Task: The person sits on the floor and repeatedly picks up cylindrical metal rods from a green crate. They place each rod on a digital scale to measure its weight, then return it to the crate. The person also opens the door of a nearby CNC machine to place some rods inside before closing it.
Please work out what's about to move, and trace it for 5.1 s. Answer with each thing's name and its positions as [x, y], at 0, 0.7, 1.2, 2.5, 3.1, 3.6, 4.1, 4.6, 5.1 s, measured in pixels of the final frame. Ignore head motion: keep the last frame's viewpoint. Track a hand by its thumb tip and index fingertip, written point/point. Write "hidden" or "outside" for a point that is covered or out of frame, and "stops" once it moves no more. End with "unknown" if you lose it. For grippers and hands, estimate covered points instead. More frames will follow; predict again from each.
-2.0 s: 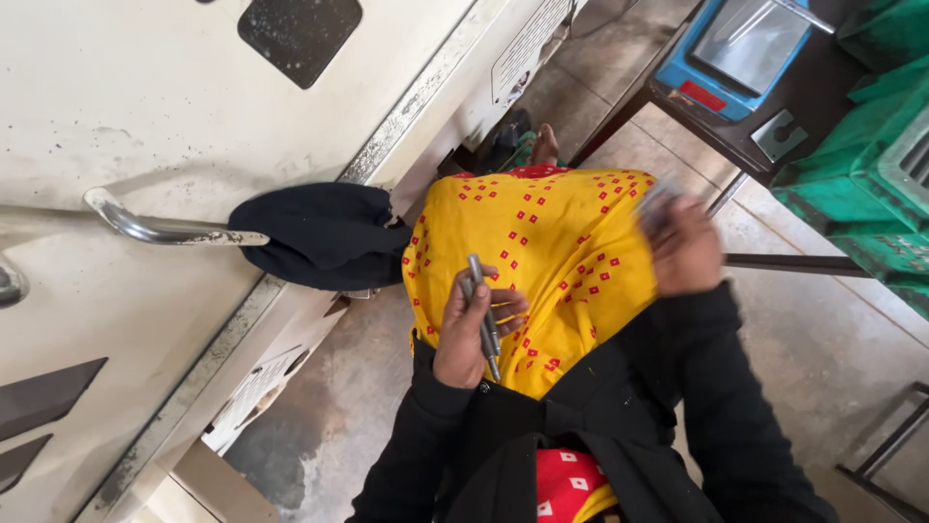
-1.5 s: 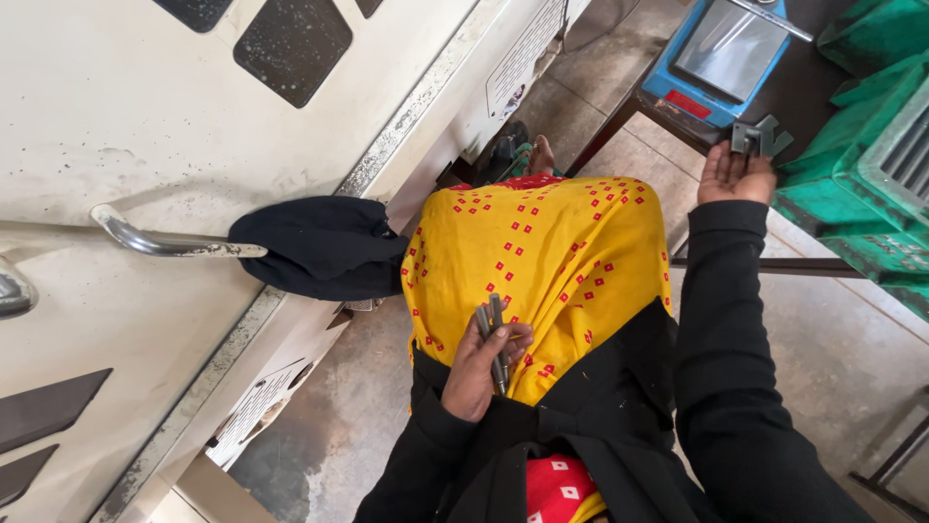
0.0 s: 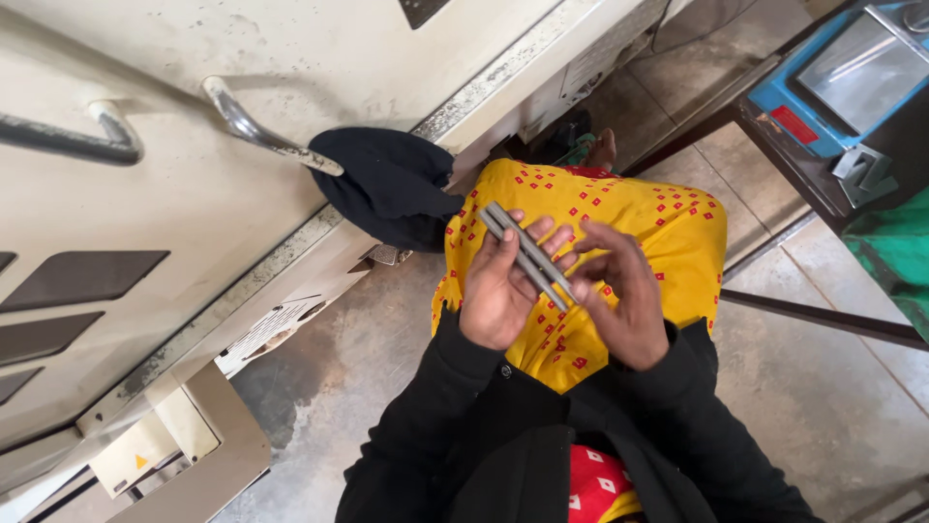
cylindrical steel rod: [520, 260] [565, 280] [567, 286] [474, 273] [432, 255] [438, 153] [453, 170] stops
cylindrical steel rod: [534, 253] [569, 269] [569, 271] [709, 260] outside outside outside stops
left hand: [504, 236]/[521, 223] [542, 252]/[576, 243] [542, 254]/[576, 247] [475, 275]/[482, 240] [454, 220]/[483, 210] [466, 125]/[477, 119] [475, 138]/[480, 132] stops
right hand: [567, 283]/[585, 222] [558, 310]/[590, 274] [556, 313]/[590, 278] [662, 268]/[665, 252] outside outside outside outside outside

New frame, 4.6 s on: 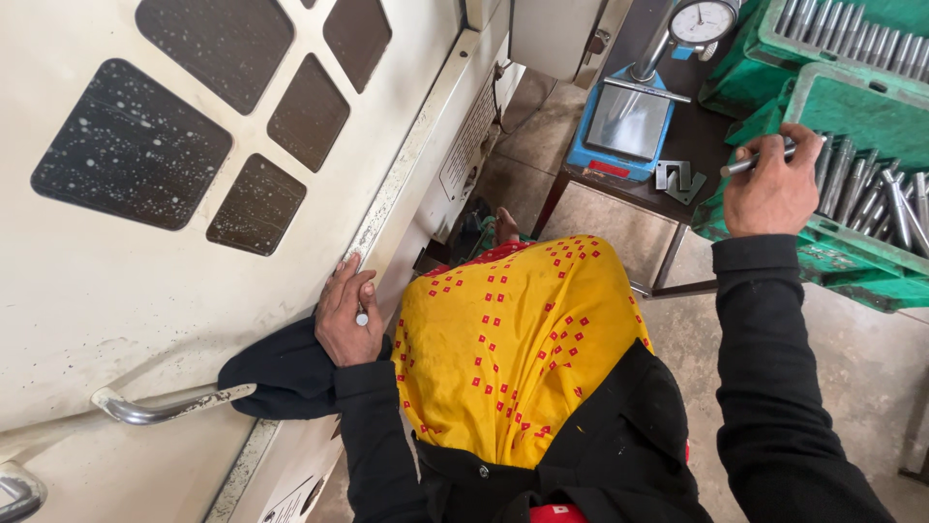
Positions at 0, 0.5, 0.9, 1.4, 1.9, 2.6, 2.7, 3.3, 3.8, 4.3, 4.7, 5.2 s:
cylindrical steel rod: [361, 314] [360, 313] [359, 314] [359, 313] [362, 311] [365, 311] [365, 310] [367, 311] [371, 310] [374, 310] [378, 308] [381, 307]

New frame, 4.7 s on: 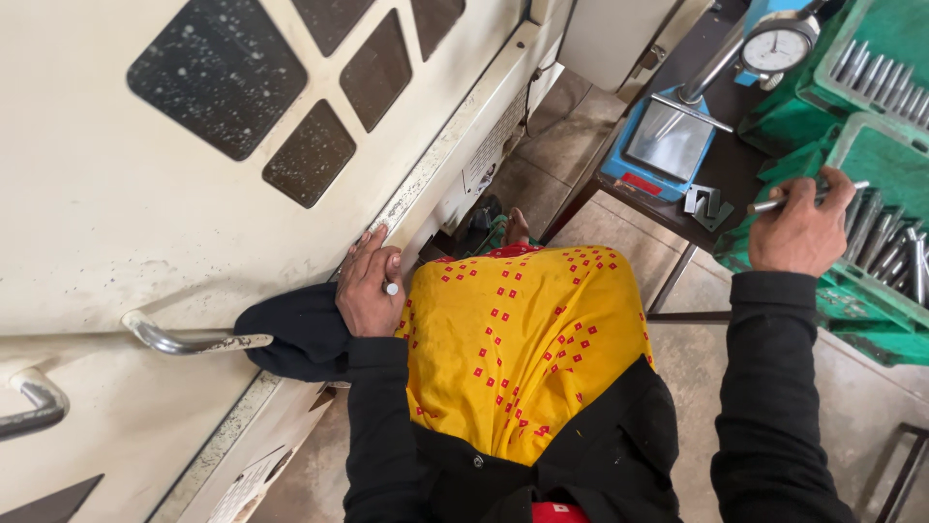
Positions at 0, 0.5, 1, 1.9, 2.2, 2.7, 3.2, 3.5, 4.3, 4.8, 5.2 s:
cylindrical steel rod: [390, 286] [394, 286] [393, 283] [342, 368] [243, 431] [190, 459] [91, 454] [94, 457] [72, 461] [84, 439] [88, 398]
cylindrical steel rod: [809, 196] [811, 196] [809, 193] [807, 193] [804, 193] [804, 196] [804, 196] [803, 194] [695, 325] [598, 338] [565, 318]
cream sliding machine door with warning labels: [80, 443] [80, 443] [80, 443] [80, 443] [80, 443] [80, 443] outside outside outside outside outside
left hand: [394, 252]/[396, 251] [396, 250]/[398, 250] [396, 250]/[399, 250] [335, 345]/[338, 298] [192, 414]/[128, 401] [138, 467]/[41, 475] [1, 496]/outside [12, 492]/outside outside outside/[16, 378] [16, 417]/[74, 316]
right hand: [777, 212]/[782, 210] [779, 212]/[785, 209] [778, 206]/[784, 205] [775, 206]/[781, 206] [775, 208]/[780, 208] [776, 210]/[779, 210] [776, 211]/[779, 211] [778, 207]/[779, 209] [683, 302]/[691, 293] [585, 350]/[578, 335] [553, 327]/[546, 315]

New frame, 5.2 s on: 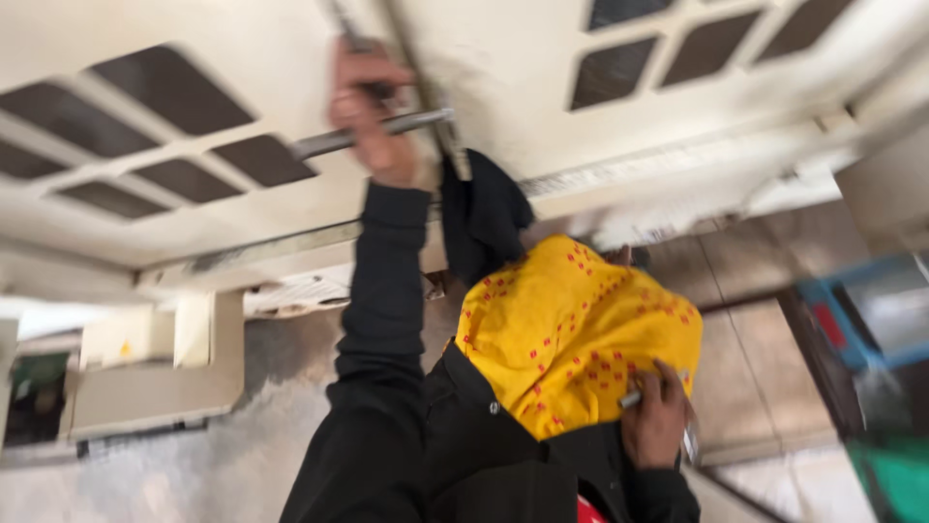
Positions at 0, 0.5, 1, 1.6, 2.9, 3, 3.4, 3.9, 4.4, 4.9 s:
cylindrical steel rod: [366, 134] [386, 115] [427, 99] [461, 92] [448, 81] [439, 89] [448, 89] [449, 83] [445, 90] [448, 95]
cylindrical steel rod: [650, 389] [613, 300] [566, 189] [514, 131] [497, 136] stops
cream sliding machine door with warning labels: [181, 65] [124, 66] [146, 35] [169, 18] [119, 17] [109, 18] [121, 16] [112, 12] [116, 18] [119, 23]
left hand: [339, 110]/[396, 82] [368, 74]/[426, 71] [441, 54]/[474, 61] [475, 73]/[499, 79] [462, 66]/[473, 48] [458, 68]/[476, 63] [473, 71]/[487, 64] [468, 73]/[481, 50] [470, 72]/[485, 70] [476, 76]/[486, 69]
right hand: [633, 387]/[636, 372] [617, 329]/[619, 317] [559, 165]/[553, 158] [515, 83]/[501, 70] [485, 95]/[479, 103] [486, 100]/[479, 105] [486, 97]/[483, 95] [485, 96]/[482, 89] [484, 101]/[480, 111] [487, 107]/[483, 109]

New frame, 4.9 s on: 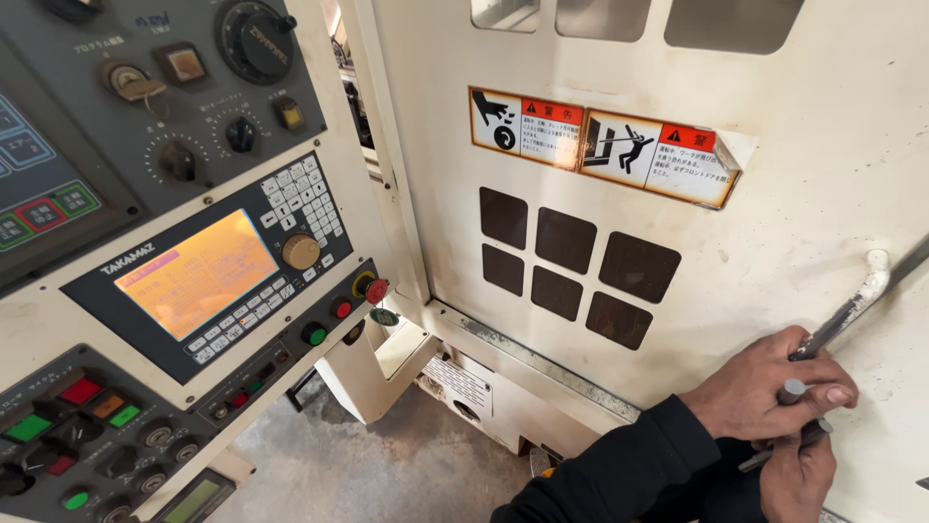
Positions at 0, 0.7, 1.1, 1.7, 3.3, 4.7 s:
left hand: [840, 403]/[842, 400] [845, 409]/[851, 402] [843, 410]/[854, 399] [841, 404]/[858, 392] [849, 414]/[861, 403] [801, 410]/[788, 387]
right hand: [789, 412]/[777, 409] [796, 417]/[783, 416] [795, 419]/[787, 411] [798, 416]/[788, 419] [796, 426]/[796, 416] [778, 411]/[770, 394]

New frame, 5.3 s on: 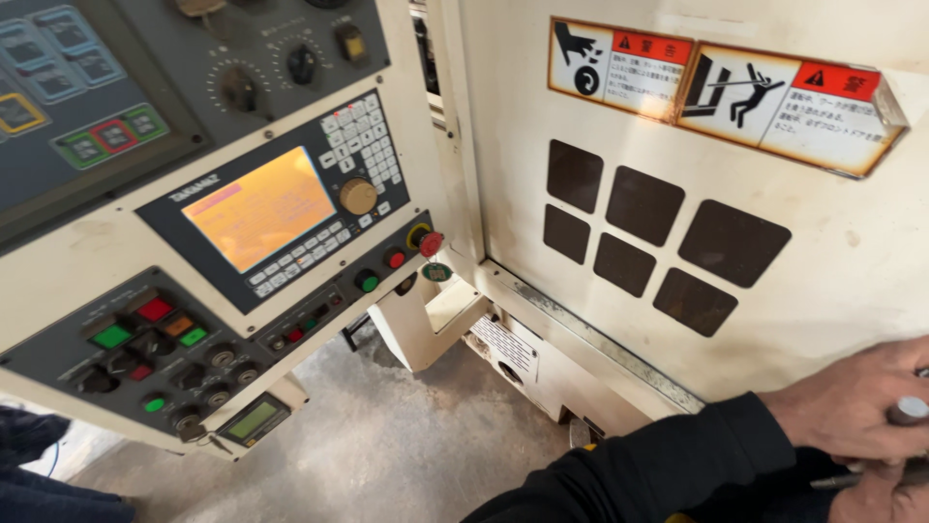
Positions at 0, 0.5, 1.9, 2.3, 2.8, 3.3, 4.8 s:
cylindrical steel rod: [907, 411] [909, 421] [854, 426] [841, 430] [832, 429] [820, 426] [797, 394]
cylindrical steel rod: [867, 477] [880, 484] [878, 501] [877, 505] [870, 507] [867, 509] [892, 522]
cream sliding machine door with warning labels: [697, 174] [700, 184] [685, 185] [678, 184] [677, 185] [676, 184] [687, 178]
left hand: outside outside outside outside outside [921, 436]/outside [898, 395]/[894, 407]
right hand: [887, 450]/[883, 428] [901, 459]/[893, 421] [894, 480]/[882, 453] [885, 481]/[880, 455] [879, 485]/[878, 455] [869, 481]/[858, 463] [899, 491]/[880, 469]

